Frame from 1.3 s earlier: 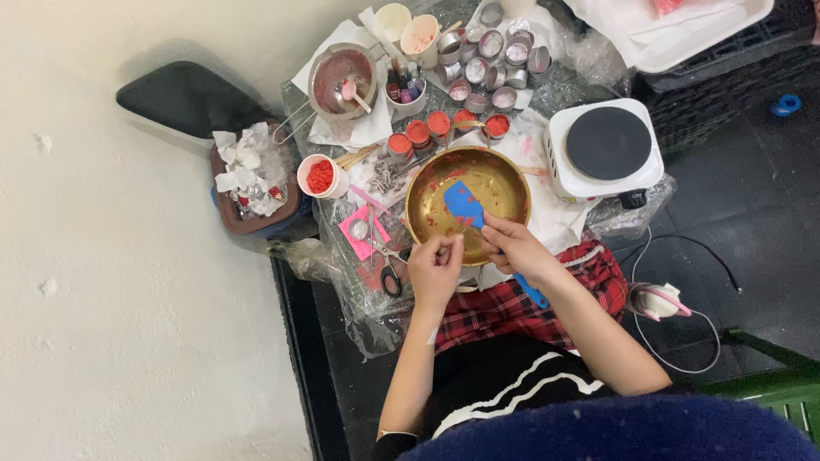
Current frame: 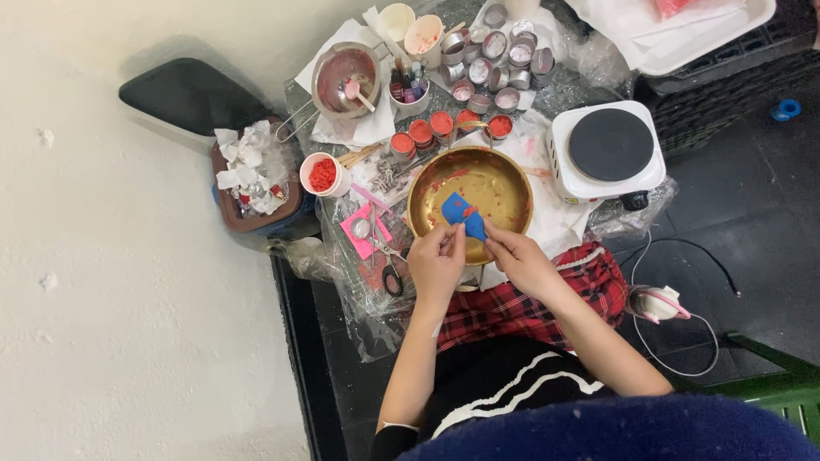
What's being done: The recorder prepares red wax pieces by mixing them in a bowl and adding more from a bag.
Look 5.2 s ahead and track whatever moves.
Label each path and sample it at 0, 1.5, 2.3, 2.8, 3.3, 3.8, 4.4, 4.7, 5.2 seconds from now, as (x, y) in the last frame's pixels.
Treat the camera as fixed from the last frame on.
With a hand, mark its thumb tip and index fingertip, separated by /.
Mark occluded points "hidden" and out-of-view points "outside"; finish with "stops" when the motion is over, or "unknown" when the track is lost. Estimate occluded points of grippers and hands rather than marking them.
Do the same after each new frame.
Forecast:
blue silicone spatula: (487, 238) (501, 223) (515, 228) (509, 221) (494, 231) (487, 222) (487, 234) stops
left hand: (463, 227)/(459, 235) (473, 233)/(466, 241) (453, 225)/(448, 229) (461, 231)/(457, 233) (467, 235)/(466, 229) (468, 225)/(470, 222) (474, 231)/(471, 227) (472, 229)/(470, 225) (470, 226)/(468, 220)
right hand: (487, 245)/(477, 218) (498, 230)/(501, 204) (510, 232)/(505, 211) (502, 224)/(506, 205) (483, 231)/(489, 212) (484, 231)/(486, 196) (484, 235)/(479, 205) (483, 237)/(474, 208) (484, 235)/(473, 212)

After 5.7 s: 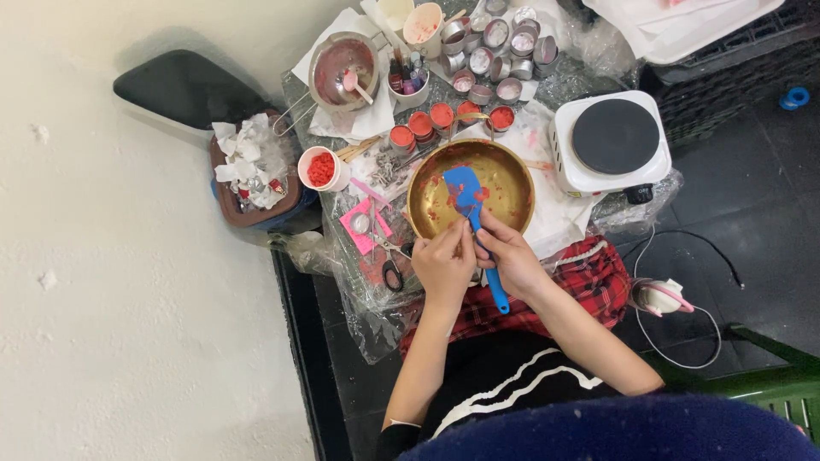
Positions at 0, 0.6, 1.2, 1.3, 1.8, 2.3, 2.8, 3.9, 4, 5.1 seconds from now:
blue silicone spatula: (482, 236) (482, 237) (483, 239) (483, 238) (496, 223) (498, 213) (491, 211) (496, 212) (498, 212) (491, 232)
small thin scraping stick: (463, 214) (462, 212) (456, 210) (454, 210) (457, 214) hidden hidden (454, 223) (445, 221) (458, 212)
left hand: (467, 224)/(467, 221) (460, 225)/(462, 215) (453, 224)/(454, 215) (451, 221)/(451, 214) (453, 227)/(456, 214) (463, 230)/(462, 223) (463, 233)/(462, 227) (455, 231)/(455, 225) (444, 228)/(444, 224) (458, 220)/(457, 212)
right hand: (480, 233)/(467, 214) (481, 231)/(468, 210) (482, 235)/(468, 209) (482, 234)/(465, 210) (494, 221)/(485, 196) (471, 221)/(485, 176) (473, 216)/(485, 176) (475, 220)/(482, 179) (480, 214)/(484, 181) (485, 220)/(473, 194)

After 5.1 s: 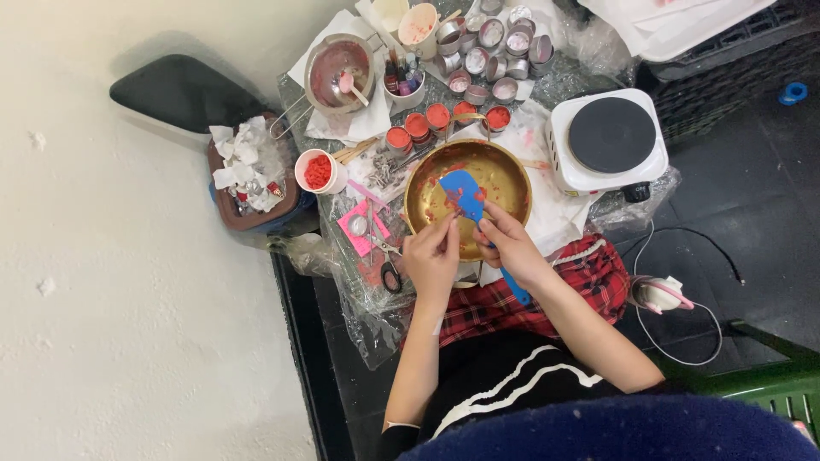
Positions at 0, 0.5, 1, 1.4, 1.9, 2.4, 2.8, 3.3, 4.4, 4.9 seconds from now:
left hand: (455, 224)/(454, 216) (448, 228)/(452, 213) (460, 229)/(463, 219) (453, 226)/(450, 225) (441, 230)/(439, 226) (453, 223)/(452, 218) (449, 224)/(449, 215) (444, 215)/(441, 207) (448, 223)/(447, 219) (438, 216)/(436, 212)
right hand: (482, 223)/(470, 198) (484, 224)/(469, 199) (483, 218)/(470, 195) (471, 225)/(465, 221) (475, 220)/(464, 216) (478, 216)/(479, 230) (477, 219)/(483, 235) (477, 225)/(474, 236) stops

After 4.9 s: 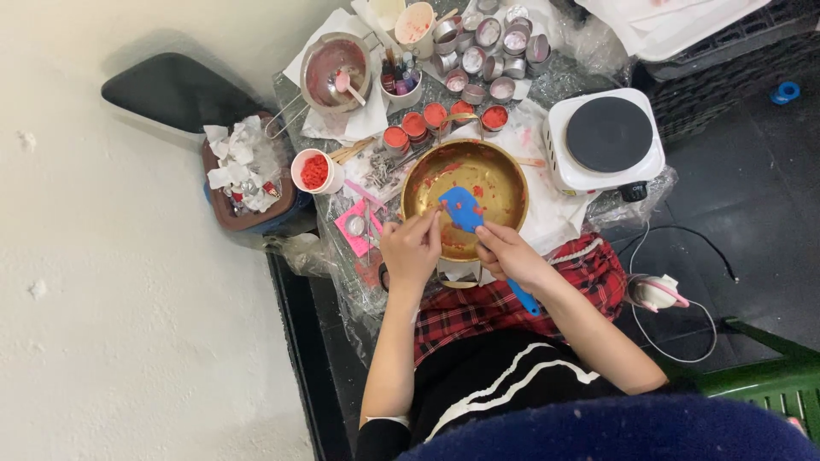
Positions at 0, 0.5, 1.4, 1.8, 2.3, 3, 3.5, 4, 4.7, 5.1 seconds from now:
blue silicone spatula: (492, 247) (492, 249) (488, 241) (486, 240) (503, 235) (502, 222) (497, 213) (510, 216) (492, 206) (501, 205)
small thin scraping stick: (439, 210) (449, 216) (462, 219) (464, 213) (445, 206) (425, 212) (427, 218) (437, 218) (453, 217) (423, 218)
left hand: (437, 215)/(436, 212) (445, 224)/(445, 219) (459, 224)/(454, 232) (461, 216)/(454, 231) (447, 215)/(440, 213) (424, 220)/(421, 213) (436, 222)/(425, 222) (442, 218)/(428, 220) (448, 225)/(446, 218) (423, 232)/(421, 220)
right hand: (479, 230)/(470, 239) (479, 231)/(461, 234) (476, 232)/(468, 228) (474, 233)/(466, 227) (489, 228)/(480, 221) (485, 217)/(482, 205) (487, 209)/(490, 196) (480, 218)/(475, 209) (462, 221)/(465, 210) (475, 218)/(472, 210)

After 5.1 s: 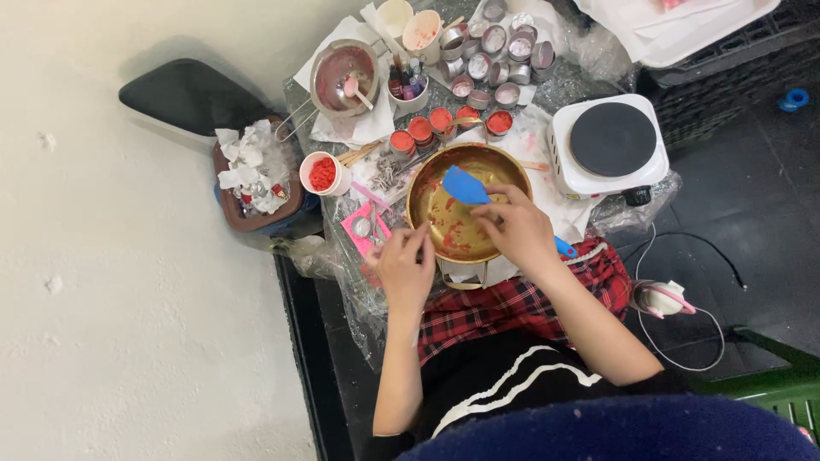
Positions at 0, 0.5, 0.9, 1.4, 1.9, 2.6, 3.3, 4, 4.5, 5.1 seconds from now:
blue silicone spatula: (506, 211) (514, 212) (515, 220) (519, 233) (520, 223) (508, 222) (510, 213) (423, 108) (395, 102) (382, 104)
left hand: (428, 237)/(426, 225) (389, 242)/(384, 235) (401, 234)/(389, 220) (452, 219)/(452, 211) (450, 223)/(449, 220) (473, 231)/(462, 237) (474, 239)/(464, 245) (447, 222)/(441, 208) (448, 216)/(444, 210) (496, 240)/(491, 207)
right hand: (480, 224)/(476, 216) (490, 219)/(480, 207) (496, 220)/(496, 198) (494, 235)/(492, 214) (506, 227)/(505, 201) (496, 224)/(497, 214) (498, 219)/(492, 208) (419, 114)/(409, 100) (387, 120)/(386, 112) (509, 218)/(501, 196)

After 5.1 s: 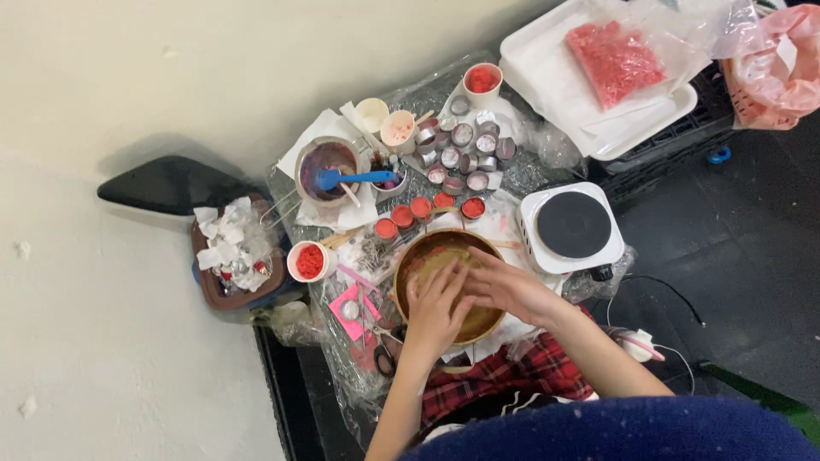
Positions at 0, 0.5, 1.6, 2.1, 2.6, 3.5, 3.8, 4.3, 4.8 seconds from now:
left hand: (472, 299)/(464, 267) (455, 292)/(438, 264) (450, 291)/(442, 269) (467, 303)/(465, 272) (445, 293)/(435, 276) (475, 313)/(464, 271) (463, 296)/(453, 263) (421, 286)/(393, 259) (468, 311)/(447, 265)
right hand: (482, 275)/(471, 251) (511, 237)/(464, 235) (510, 258)/(462, 250) (495, 269)/(452, 272) (464, 264)/(468, 230) (471, 274)/(441, 281) (471, 285)/(441, 287) (435, 264)/(424, 226) (457, 271)/(435, 270)

